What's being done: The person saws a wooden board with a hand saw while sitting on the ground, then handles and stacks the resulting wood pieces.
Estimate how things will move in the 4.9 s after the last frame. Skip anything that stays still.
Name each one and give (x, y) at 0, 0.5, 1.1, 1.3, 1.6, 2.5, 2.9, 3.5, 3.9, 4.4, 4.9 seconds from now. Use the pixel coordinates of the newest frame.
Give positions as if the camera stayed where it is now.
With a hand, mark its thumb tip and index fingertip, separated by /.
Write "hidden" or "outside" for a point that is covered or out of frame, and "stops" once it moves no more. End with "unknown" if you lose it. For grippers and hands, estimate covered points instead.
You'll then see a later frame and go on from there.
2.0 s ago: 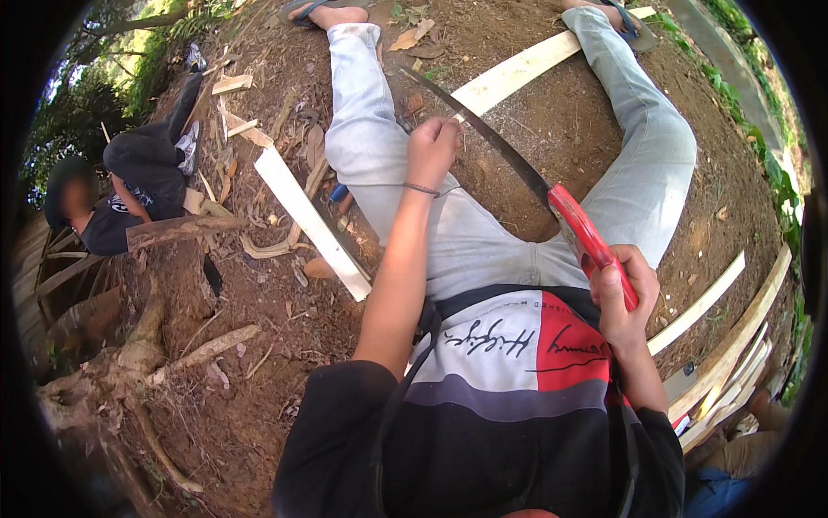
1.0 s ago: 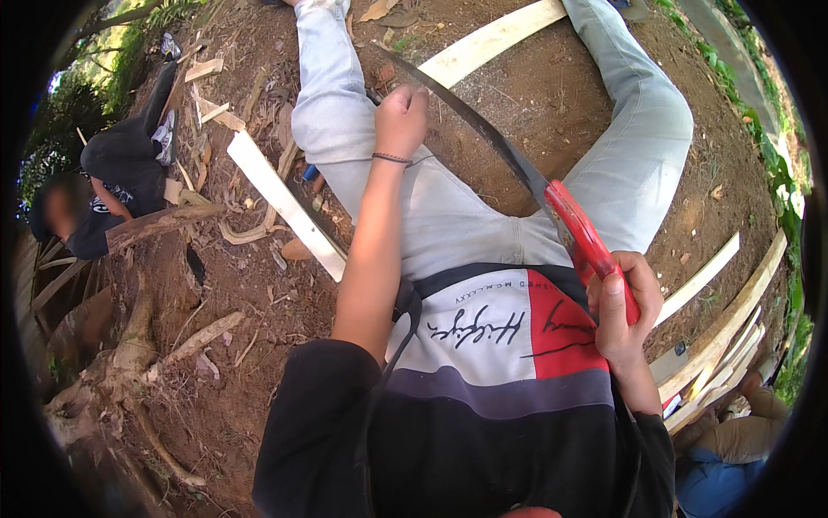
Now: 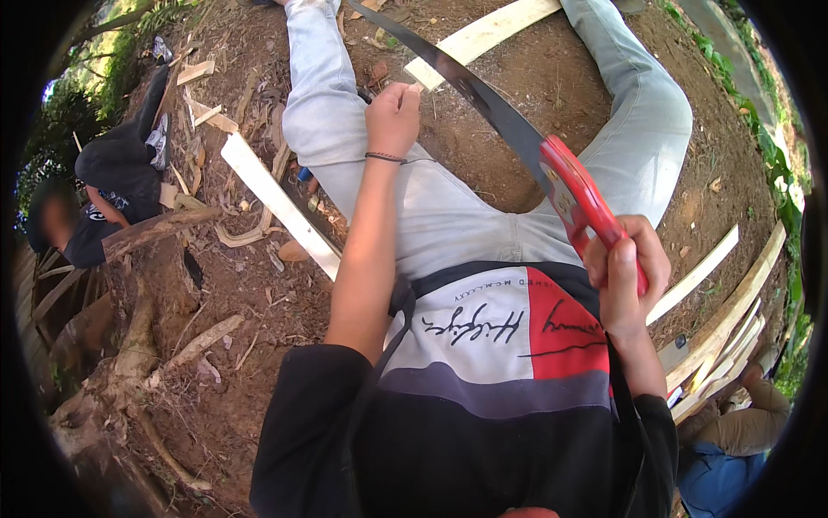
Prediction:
hand saw with red handle: (528, 142) (462, 93) (509, 155) (566, 203) (500, 116) (476, 117) (581, 143) (504, 123) (492, 134) (563, 175) (779, 330)
long pale wooden plank: (512, 19) (510, 21) (512, 21) (510, 22) (518, 18) (516, 20) (519, 19) (514, 22) (516, 22) (517, 22) (548, 18)
left hand: (416, 88)/(417, 96) (418, 86)/(420, 95) (417, 87)/(417, 98) (417, 88)/(417, 97) (414, 85)/(416, 93) (419, 85)/(415, 93) (420, 91)/(419, 96) (423, 92)/(420, 96) (426, 92)/(420, 98) (387, 89)/(375, 83) (448, 69)/(446, 73)
right hand: (625, 240)/(603, 240) (547, 149)/(538, 164) (596, 237)/(589, 243) (652, 307)/(634, 304) (595, 201)/(582, 213) (555, 190)/(553, 197) (683, 263)/(649, 253) (601, 195)/(585, 203) (581, 213)/(575, 223) (660, 252)/(640, 263) (742, 400)/(732, 389)

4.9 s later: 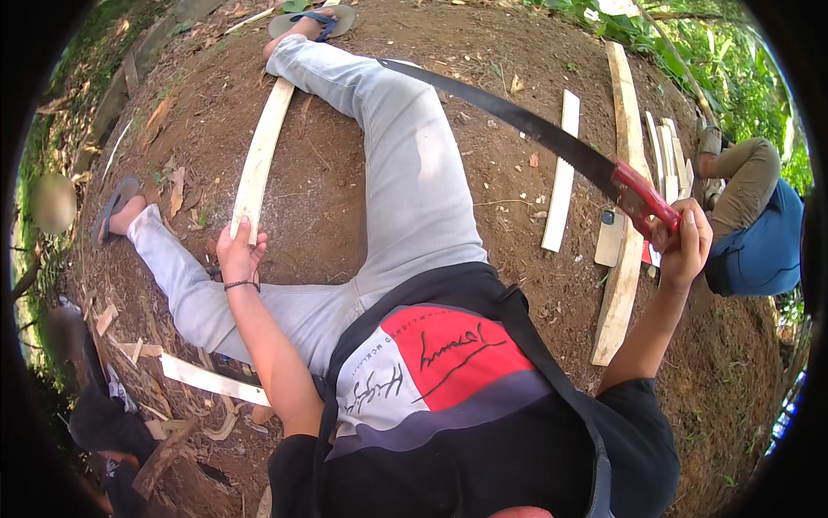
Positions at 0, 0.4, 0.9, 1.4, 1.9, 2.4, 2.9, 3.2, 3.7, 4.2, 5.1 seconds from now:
hand saw with red handle: (582, 157) (626, 186) (595, 181) stops
long pale wooden plank: (273, 114) (273, 116) (263, 132) (270, 108) (254, 136) (257, 155) (266, 152) (266, 155) (268, 152) (262, 114) (264, 231)
short pale wooden plank: (564, 171) (564, 171) (562, 168) (579, 105) (291, 201) (286, 211) (285, 216) (288, 222) (288, 223) (274, 253) (300, 376)
left hand: (242, 214)/(247, 215) (242, 212)/(245, 213) (248, 212)/(249, 211) (264, 226)/(270, 221) (280, 297)/(286, 281) (253, 300)/(286, 285) (268, 295)/(281, 285) (273, 299)/(281, 286) (275, 300)/(281, 288) (270, 368)/(273, 358) (244, 313)/(245, 321)
right hand: (685, 212)/(666, 216) (632, 215)/(631, 214) (547, 204)/(567, 212) (564, 155)/(550, 144) (294, 231)/(300, 237) (283, 250)/(311, 268) (275, 226)/(289, 234) (277, 239)/(284, 240) (277, 240)/(281, 240) (263, 281)/(272, 281) (275, 294)/(280, 294)

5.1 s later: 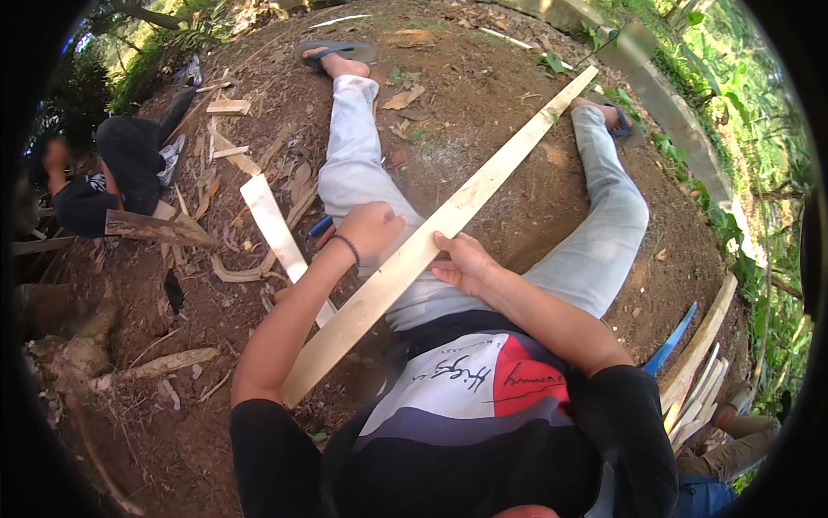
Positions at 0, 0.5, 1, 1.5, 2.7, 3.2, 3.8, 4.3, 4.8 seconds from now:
hand saw with red handle: (665, 350) (665, 350) (665, 350) (665, 350) (660, 353) (527, 190) (502, 210) (478, 217) (498, 239)
long pale wooden plank: (476, 190) (478, 181) (475, 176) (488, 156) (472, 165) (457, 174) (480, 162) (468, 169) (467, 168)
short pale wooden plank: (366, 306) (374, 279) (377, 277) (369, 251) (359, 250) (351, 260) (369, 254) (363, 257) (331, 260)
left hand: (400, 221)/(385, 227) (429, 207)/(423, 226) (415, 211)/(408, 224) (405, 202)/(398, 217) (405, 201)/(399, 213) (418, 193)/(407, 204) (416, 198)/(409, 211) (416, 199)/(405, 211) (421, 197)/(406, 197)
right hand: (435, 234)/(432, 238) (426, 229)/(423, 232) (422, 231)/(414, 235) (644, 326)/(645, 324) (639, 378)/(646, 372) (577, 255)/(577, 257) (549, 268)/(553, 268) (528, 272)/(534, 271) (556, 298)/(561, 298)

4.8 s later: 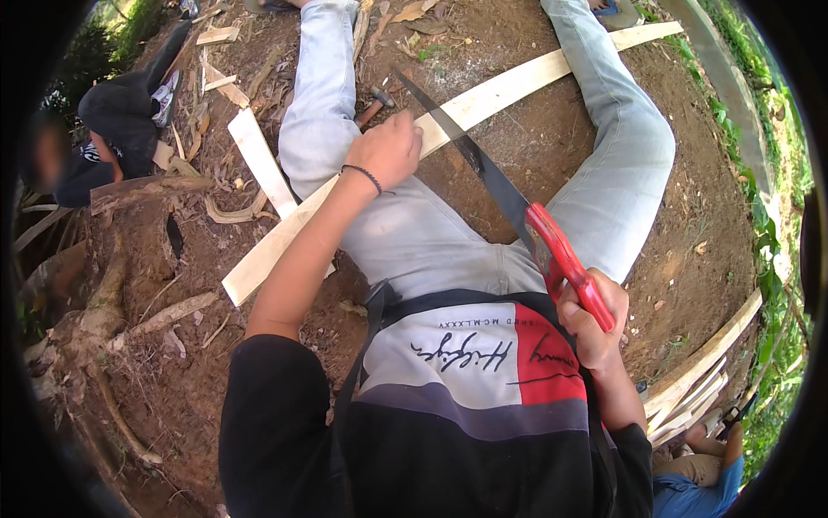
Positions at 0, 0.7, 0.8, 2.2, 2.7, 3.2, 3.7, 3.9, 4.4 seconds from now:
hand saw with red handle: (514, 205) (502, 171) (506, 180) (501, 166) (518, 212) (490, 145) (531, 212) (490, 159) (538, 225)
short pale wooden plank: (310, 211) (325, 198) (325, 200) (334, 196) (324, 195) (332, 183) stops
left hand: (423, 132)/(405, 130) (407, 153)/(402, 128) (406, 153)/(399, 128) (413, 144)/(403, 119) (409, 151)/(399, 123) (418, 144)/(409, 118) (414, 139)/(402, 112) stops
right hand: (568, 309)/(574, 310) (559, 277)/(569, 278) (567, 286)/(577, 287) (562, 270)/(567, 273) (561, 282)/(563, 284) (553, 243)/(554, 246) (569, 293)/(572, 293) (541, 255)/(542, 255) (567, 282)/(566, 284)

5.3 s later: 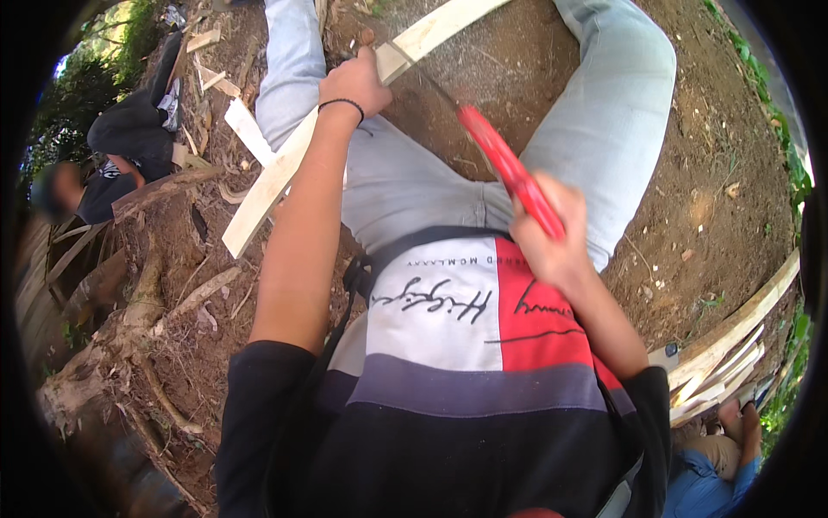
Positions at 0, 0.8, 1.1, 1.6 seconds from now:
hand saw with red handle: (459, 111) (487, 72) (487, 75) (505, 94)
long pale wooden plank: (437, 26) (438, 29) (426, 34) (446, 66)
short pale wooden plank: (291, 155) (290, 157) (289, 155) (349, 145)
left hand: (378, 87)/(367, 65) (379, 84)/(367, 42) (388, 84)/(366, 42) (524, 271)/(528, 233)
right hand: (540, 224)/(537, 225) (569, 150)/(569, 153) (574, 149)/(571, 140) (573, 155)/(579, 154)

